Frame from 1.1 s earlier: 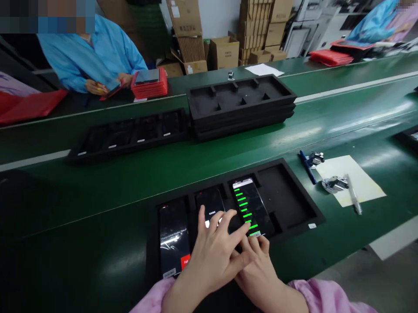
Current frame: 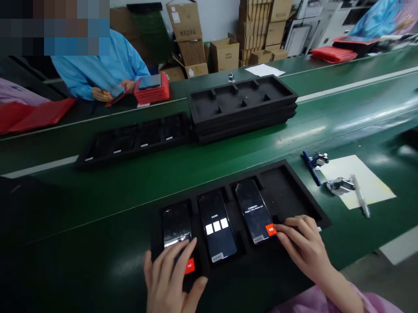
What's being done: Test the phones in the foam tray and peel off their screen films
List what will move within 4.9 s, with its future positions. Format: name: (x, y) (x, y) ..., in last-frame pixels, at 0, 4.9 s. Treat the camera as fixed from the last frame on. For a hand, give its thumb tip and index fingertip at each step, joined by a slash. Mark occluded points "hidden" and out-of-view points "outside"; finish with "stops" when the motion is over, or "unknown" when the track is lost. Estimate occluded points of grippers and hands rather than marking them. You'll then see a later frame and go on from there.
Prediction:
right hand: (281, 230)/(275, 230) (266, 253)/(259, 242)

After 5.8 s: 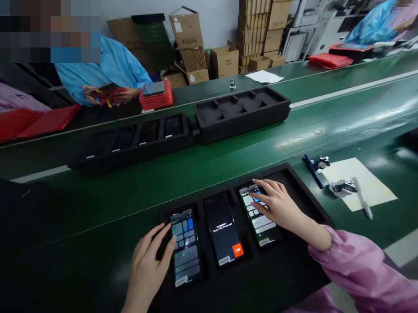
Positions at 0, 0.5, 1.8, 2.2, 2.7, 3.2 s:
left hand: (168, 245)/(169, 230) (172, 243)/(174, 231) (213, 227)/(208, 211) (210, 225)/(209, 215) stops
right hand: (254, 202)/(250, 198) (247, 205)/(245, 200) (247, 204)/(245, 202) (247, 204)/(245, 202) (265, 195)/(259, 191) (263, 199)/(257, 192)

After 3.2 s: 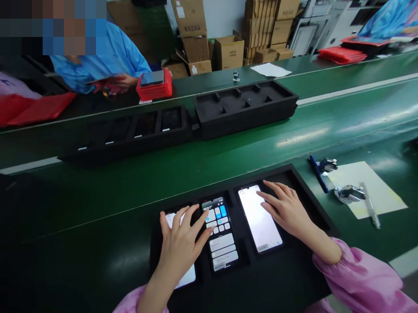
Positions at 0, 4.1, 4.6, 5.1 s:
black foam tray with four phones: hidden hidden (233, 254) (232, 239)
right hand: (264, 202)/(258, 194) (349, 198)/(350, 186) (341, 208)/(306, 191) (275, 184)/(275, 183)

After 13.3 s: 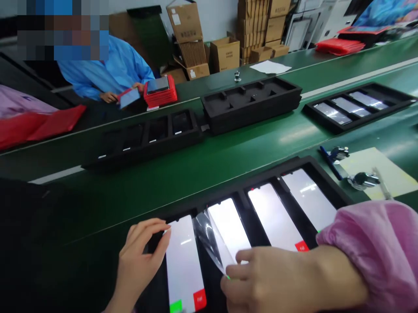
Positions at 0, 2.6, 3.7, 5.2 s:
clear screen film with label: (212, 239) (230, 244) stops
clear screen film with label: (184, 265) (184, 265) (172, 216) (156, 243)
left hand: (165, 230)/(167, 232) (134, 240)/(143, 236) (146, 238)/(163, 226) outside
right hand: (234, 306)/(241, 304) outside (172, 217)/(181, 211) (167, 234)/(172, 233)

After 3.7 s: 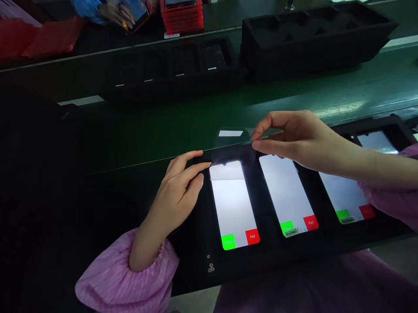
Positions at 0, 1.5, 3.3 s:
clear screen film with label: (232, 153) (226, 174) (262, 187)
left hand: (197, 174)/(209, 166) (206, 265)/(205, 246) unknown
right hand: (250, 148)/(253, 146) (250, 163)/(254, 163) (389, 200)/(368, 182)

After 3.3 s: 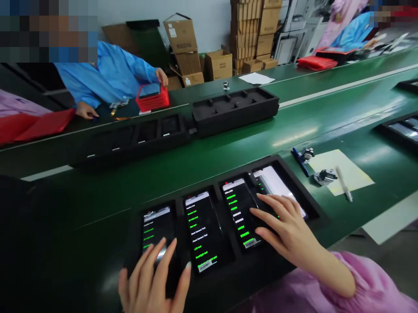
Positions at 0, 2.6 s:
right hand: (261, 223)/(253, 210) (317, 197)/(309, 189)

